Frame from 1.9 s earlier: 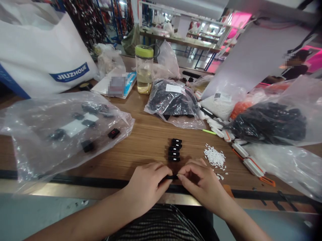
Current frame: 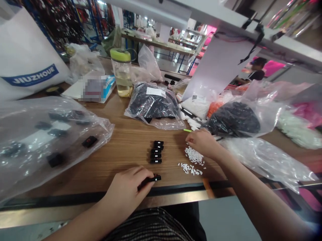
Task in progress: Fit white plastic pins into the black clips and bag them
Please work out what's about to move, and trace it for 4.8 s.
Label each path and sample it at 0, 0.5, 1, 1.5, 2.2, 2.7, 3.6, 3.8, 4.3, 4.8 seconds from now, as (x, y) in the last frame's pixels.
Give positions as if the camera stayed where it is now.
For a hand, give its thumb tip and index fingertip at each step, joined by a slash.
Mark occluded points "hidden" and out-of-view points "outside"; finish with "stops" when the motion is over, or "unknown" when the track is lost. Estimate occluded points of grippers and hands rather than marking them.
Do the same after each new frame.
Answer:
black plastic clip: (155, 178) (156, 178) (155, 178) (153, 180) (152, 180) (155, 170) (156, 172) stops
green-handled pick tool: (188, 131) (188, 131) (188, 131) (188, 131) (188, 131) (188, 131) (200, 137) (206, 135) (191, 130) (188, 131)
small white plastic pin: hidden (188, 142) (187, 142) (155, 180) hidden hidden hidden hidden hidden hidden
left hand: (150, 181)/(152, 179) (150, 181)/(152, 180) (150, 181)/(153, 180) (150, 183)/(152, 182) (148, 182)/(151, 181) (150, 174)/(154, 170) (150, 175)/(154, 173) (151, 175)/(154, 174) (150, 177)/(155, 174) (151, 179)/(154, 176)
right hand: (191, 141)/(188, 144) (191, 141)/(190, 144) (189, 142)/(189, 145) (159, 178)/(161, 183) (157, 184)/(157, 188) (207, 151)/(204, 151) (203, 140)/(202, 140) (206, 137)/(204, 137) (188, 128)/(187, 132) (183, 129)/(184, 137)

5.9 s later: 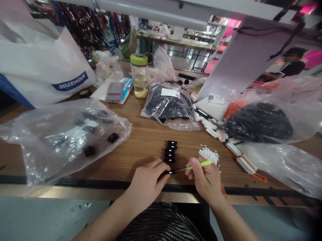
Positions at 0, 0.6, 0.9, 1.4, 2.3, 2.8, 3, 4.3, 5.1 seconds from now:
green-handled pick tool: (197, 165) (193, 167) (192, 167) (194, 167) (196, 171) (192, 170) (194, 170) (194, 165) (193, 164)
left hand: (167, 174)/(170, 172) (167, 175)/(171, 173) (168, 175)/(171, 173) (168, 175)/(171, 174) (167, 175)/(170, 175) (167, 176)/(171, 175) (167, 175)/(170, 175) (165, 167)/(168, 165) (165, 167)/(168, 165)
right hand: (190, 160)/(186, 169) (186, 163)/(183, 172) (185, 163)/(182, 174) (188, 162)/(183, 171) (189, 166)/(185, 176) (185, 167)/(182, 175) (188, 165)/(184, 174) (187, 160)/(181, 166) (187, 160)/(180, 166)

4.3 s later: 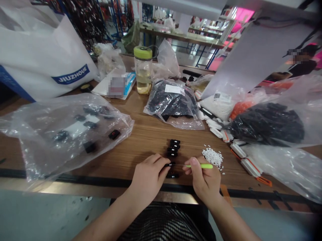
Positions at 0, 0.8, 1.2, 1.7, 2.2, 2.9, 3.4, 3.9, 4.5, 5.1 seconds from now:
green-handled pick tool: (199, 166) (198, 165) (198, 165) (197, 171) (198, 170) (202, 156) (197, 152) (197, 154) (194, 154) (195, 157)
left hand: (167, 166)/(170, 164) (167, 166)/(170, 164) (167, 167)/(170, 165) (167, 167)/(170, 165) (166, 167)/(170, 165) (167, 168)/(171, 166) (169, 157)/(172, 154) (167, 159)/(170, 157) stops
right hand: (191, 161)/(184, 166) (191, 160)/(183, 166) (190, 159)/(183, 165) (189, 165)/(183, 171) (190, 163)/(183, 169) (193, 150)/(187, 160) (191, 146)/(186, 153) (190, 149)/(184, 156) (185, 150)/(182, 157) (187, 153)/(181, 158)

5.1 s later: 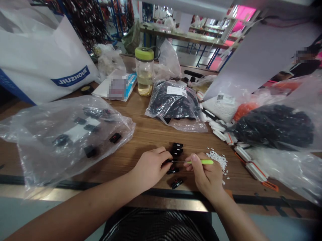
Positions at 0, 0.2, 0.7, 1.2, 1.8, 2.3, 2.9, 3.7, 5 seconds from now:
black plastic clip: (172, 161) (171, 161) (172, 161) (172, 164) (175, 171) stops
black plastic clip: (175, 153) (175, 153) (175, 153) (175, 153) (170, 155) (171, 157) (171, 158) (171, 158) (174, 164)
black plastic clip: (178, 149) (178, 149) (178, 149) (178, 149) (178, 149) (178, 149) (178, 149) (178, 149) (172, 154)
green-handled pick tool: (199, 162) (199, 162) (198, 162) (210, 157) (203, 157) (199, 159) (199, 160) (195, 156) (201, 158)
left hand: (169, 164)/(172, 163) (169, 164)/(172, 163) (170, 164)/(172, 163) (172, 167)/(172, 165) (170, 157)/(172, 155) (169, 159)/(172, 158) (170, 160)/(173, 158) (169, 161)/(172, 159) (170, 156)/(175, 154)
right hand: (191, 158)/(185, 163) (190, 157)/(184, 163) (189, 157)/(184, 163) (203, 151)/(195, 159) (195, 152)/(189, 156) (191, 154)/(185, 158) (190, 155)/(184, 160) (185, 152)/(182, 160) (194, 152)/(186, 157)

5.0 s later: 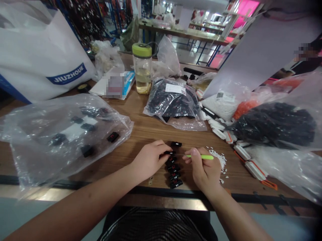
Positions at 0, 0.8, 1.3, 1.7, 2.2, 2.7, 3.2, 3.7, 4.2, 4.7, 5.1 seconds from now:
black plastic clip: (176, 145) (176, 145) (176, 145) (176, 145) (176, 145) (170, 145) (169, 148) stops
green-handled pick tool: (200, 157) (193, 154) (196, 154) (196, 154) (207, 147) (192, 146) (195, 147) (196, 147) (190, 148) (194, 148) (192, 146)
left hand: (168, 155)/(173, 153) (168, 156)/(172, 155) (168, 157)/(172, 155) (168, 157)/(172, 155) (169, 158)/(172, 155) (167, 146)/(172, 142) (167, 151)/(170, 148) stops
right hand: (192, 151)/(185, 156) (185, 149)/(181, 155) (188, 149)/(182, 154) (189, 149)/(183, 155) (195, 142)/(189, 148) (185, 142)/(182, 146) (189, 142)/(183, 147) (190, 141)/(183, 147) (183, 144)/(180, 150) (187, 143)/(181, 148) (184, 141)/(180, 147)

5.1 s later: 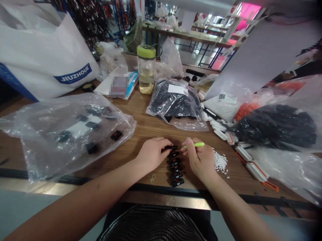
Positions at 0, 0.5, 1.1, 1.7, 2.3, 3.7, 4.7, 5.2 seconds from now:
black plastic clip: (178, 182) (178, 182) (164, 157) hidden hidden hidden hidden hidden
green-handled pick tool: (194, 145) (215, 139) (212, 139) (212, 140) (238, 141) hidden hidden hidden
black plastic clip: hidden hidden (169, 119) (169, 119) (169, 119) (176, 148) (175, 149) (176, 150)
left hand: (169, 150)/(172, 148) (177, 156)/(177, 145) (166, 155)/(167, 152) (106, 123)/(108, 112) (165, 136)/(168, 135) (177, 151)/(180, 148) (175, 151)/(178, 148) (175, 153)/(180, 151)
right hand: (186, 140)/(182, 147) (211, 131)/(202, 139) (209, 132)/(200, 139) (207, 133)/(199, 140) (230, 139)/(226, 137) (224, 140)/(221, 139) (218, 149)/(216, 151) (219, 148)/(213, 149)

